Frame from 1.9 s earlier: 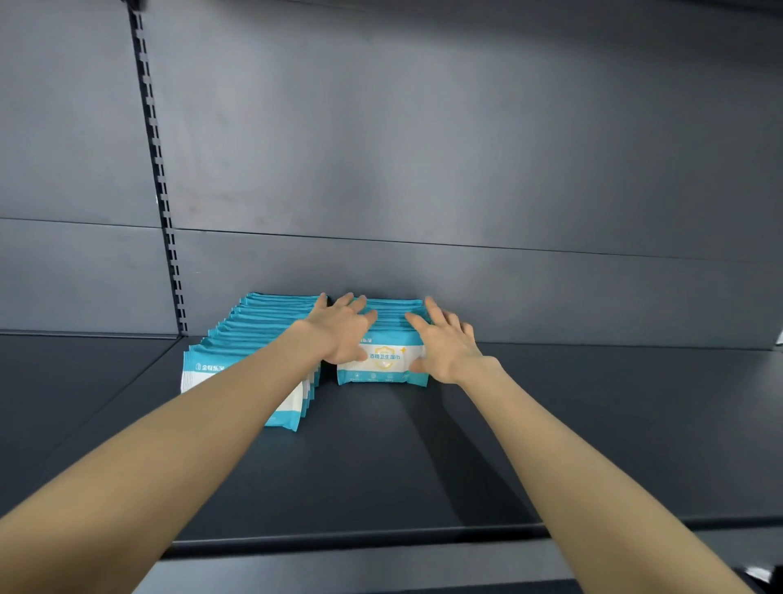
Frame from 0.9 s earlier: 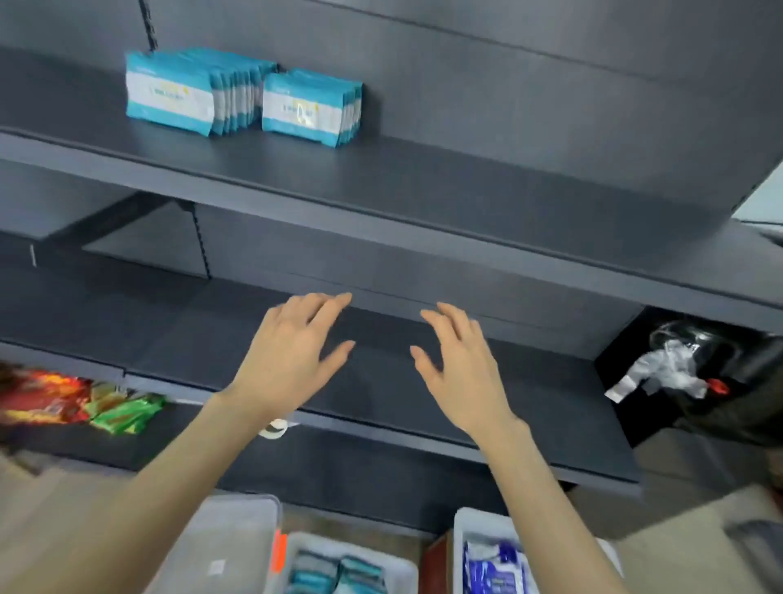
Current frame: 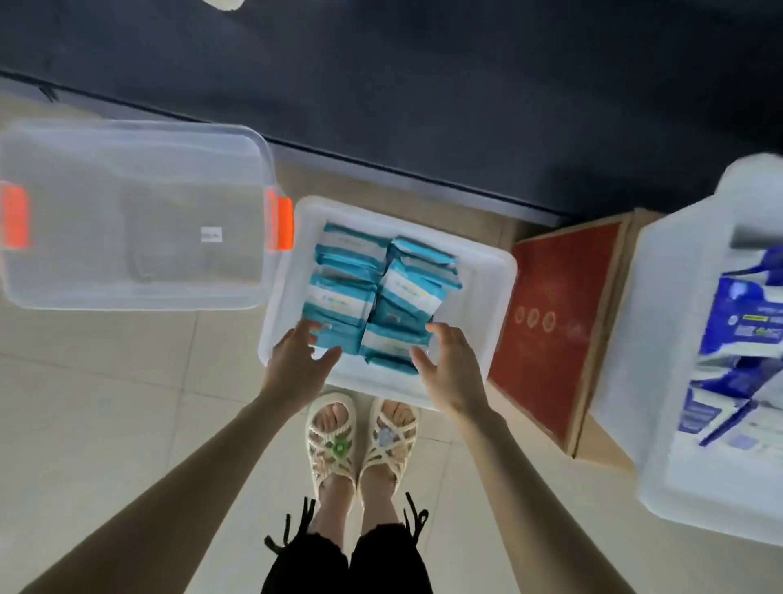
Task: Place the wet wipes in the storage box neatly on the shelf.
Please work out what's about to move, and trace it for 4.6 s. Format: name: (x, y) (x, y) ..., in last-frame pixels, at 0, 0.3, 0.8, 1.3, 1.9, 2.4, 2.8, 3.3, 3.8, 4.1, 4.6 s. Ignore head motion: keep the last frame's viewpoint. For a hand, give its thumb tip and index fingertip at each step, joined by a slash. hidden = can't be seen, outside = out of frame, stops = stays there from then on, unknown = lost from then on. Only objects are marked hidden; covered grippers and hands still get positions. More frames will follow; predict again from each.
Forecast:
left hand: (339, 343)/(323, 323) (344, 320)/(321, 308) (357, 306)/(315, 300) (336, 306)/(319, 312) unknown
right hand: (411, 345)/(425, 324) (399, 327)/(421, 316) (406, 295)/(432, 302) (413, 306)/(418, 304) unknown

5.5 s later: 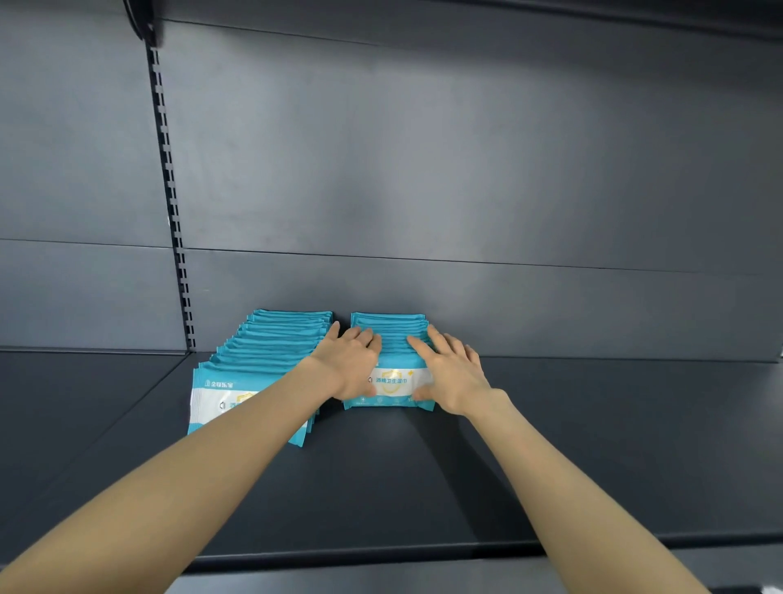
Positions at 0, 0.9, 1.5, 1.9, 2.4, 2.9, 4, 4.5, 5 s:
teal wet wipes pack: (389, 383) (374, 370) (374, 370) (374, 370) (374, 370) (374, 370) (374, 370) (374, 370) hidden
teal wet wipes pack: hidden hidden outside outside outside outside outside outside (327, 452)
teal wet wipes pack: outside outside outside outside outside outside outside outside (444, 444)
left hand: (377, 383)/(379, 326) (596, 554)/(561, 470) outside outside outside outside outside outside (321, 461)/(302, 452)
right hand: (413, 390)/(410, 328) (662, 538)/(642, 465) outside outside outside outside outside outside (459, 467)/(462, 436)

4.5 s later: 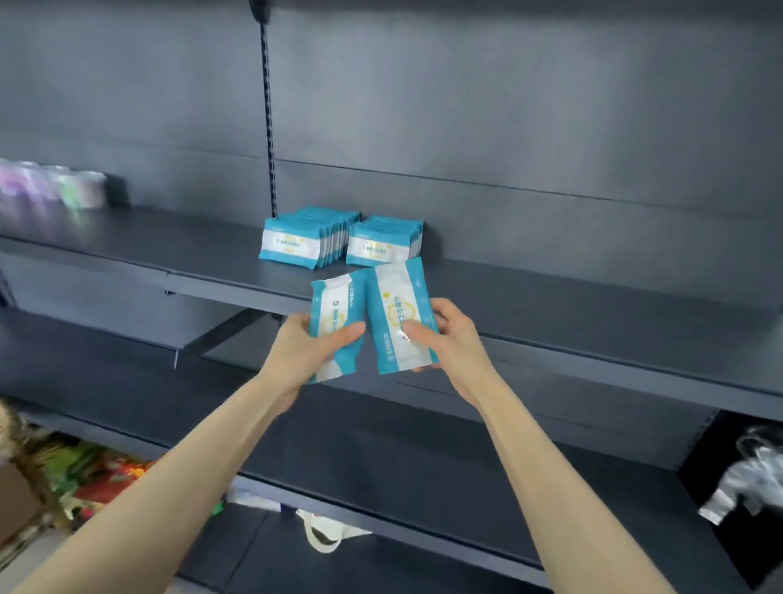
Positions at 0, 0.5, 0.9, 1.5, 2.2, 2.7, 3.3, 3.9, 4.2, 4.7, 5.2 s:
teal wet wipes pack: (336, 325) (305, 240) (323, 230) (371, 249) (363, 247) hidden hidden hidden hidden hidden hidden
teal wet wipes pack: (401, 315) (357, 245) (363, 236) (397, 229) (386, 210) (373, 251) stops
left hand: (360, 323)/(336, 321) (303, 247)/(294, 239) (331, 235)/(333, 223) (358, 244)/(364, 227) (373, 230)/(367, 221) (361, 243)/(367, 226) (360, 248)/(371, 218) (364, 248)/(375, 225) (358, 247)/(371, 219) (291, 244)/(298, 214) (284, 248)/(288, 223)
right hand: (404, 321)/(411, 307) (365, 258)/(373, 247) (367, 242)/(376, 240) (405, 233)/(413, 230) (383, 229)/(391, 220) (389, 262)/(414, 243) (385, 260)/(394, 220) (386, 260)/(393, 227) (384, 261)/(394, 226) (324, 241)/(334, 217) (306, 248)/(312, 218)

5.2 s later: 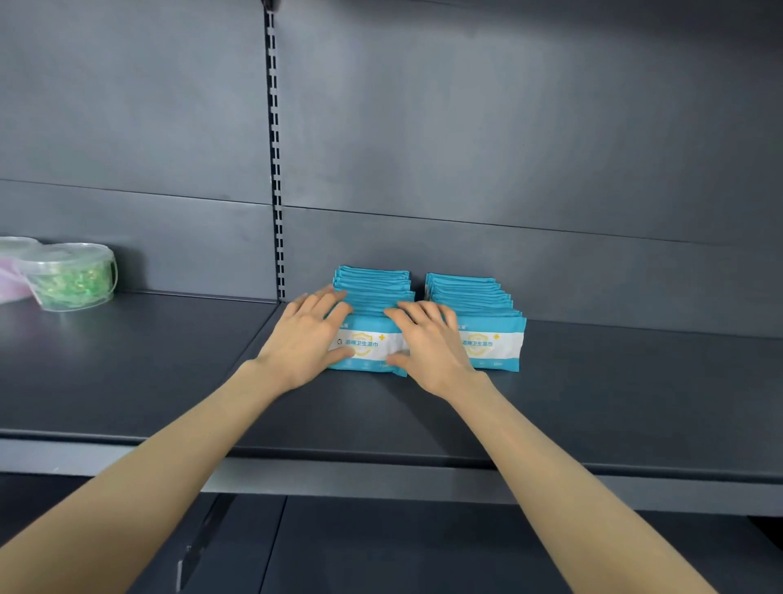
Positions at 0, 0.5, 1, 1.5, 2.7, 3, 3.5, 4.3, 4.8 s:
left hand: (349, 351)/(346, 309) (358, 347)/(358, 294) (381, 310)/(383, 269) (696, 527)/(623, 444) outside outside outside outside outside
right hand: (386, 348)/(385, 300) (391, 348)/(385, 298) (434, 325)/(432, 276) (729, 489)/(700, 426) outside outside outside outside outside

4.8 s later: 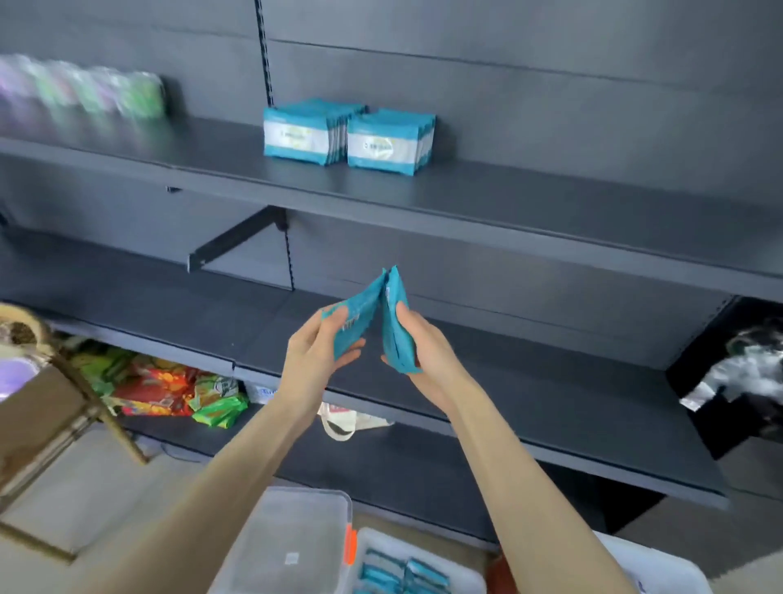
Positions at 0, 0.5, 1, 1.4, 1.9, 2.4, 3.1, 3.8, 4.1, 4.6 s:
teal wet wipes pack: (356, 314) (282, 205) (290, 136) (319, 122) (360, 111) (350, 130) (370, 145) (358, 145) hidden hidden
teal wet wipes pack: (398, 321) (336, 224) (352, 148) (386, 138) (406, 129) (395, 135) (407, 139) (394, 125) (375, 152) (377, 156)
left hand: (345, 309)/(361, 308) (285, 223)/(280, 200) (288, 140)/(293, 125) (312, 121)/(304, 114) (345, 120)/(350, 106) (348, 113)/(352, 103) (359, 136)/(362, 115) (370, 125)/(371, 118) (355, 132)/(363, 119) (366, 151)/(377, 106)
right hand: (393, 306)/(381, 311) (319, 200)/(321, 213) (342, 134)/(346, 123) (381, 140)/(388, 118) (401, 130)/(410, 116) (387, 130)/(397, 118) (405, 138)/(413, 128) (386, 126)/(395, 118) (394, 157)/(406, 151) (386, 165)/(405, 118)

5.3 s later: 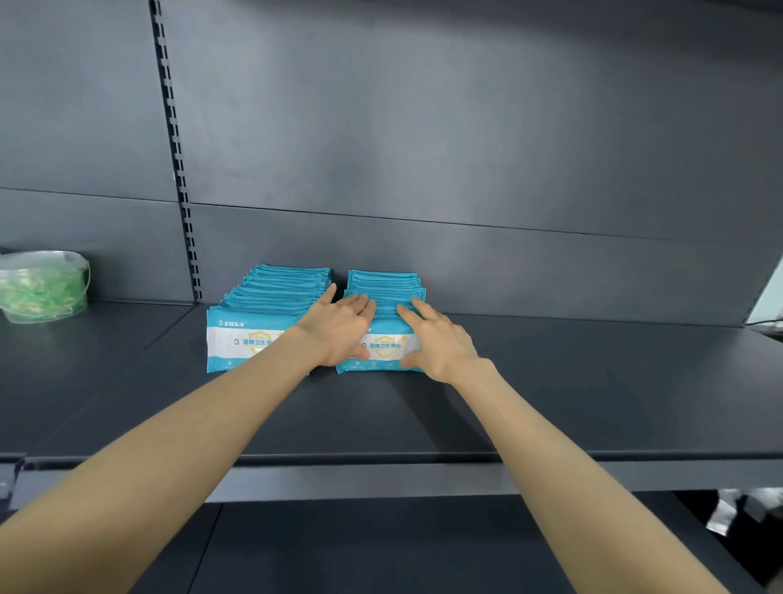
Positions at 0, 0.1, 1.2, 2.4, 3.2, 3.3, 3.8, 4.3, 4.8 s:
teal wet wipes pack: hidden hidden hidden outside outside outside outside outside (557, 571)
teal wet wipes pack: hidden hidden hidden outside outside outside outside outside (599, 552)
left hand: (371, 349)/(374, 294) (370, 348)/(373, 293) outside outside outside outside outside outside (564, 567)/(559, 507)
right hand: (401, 358)/(400, 299) (402, 358)/(402, 299) outside outside outside outside outside outside (627, 536)/(563, 492)

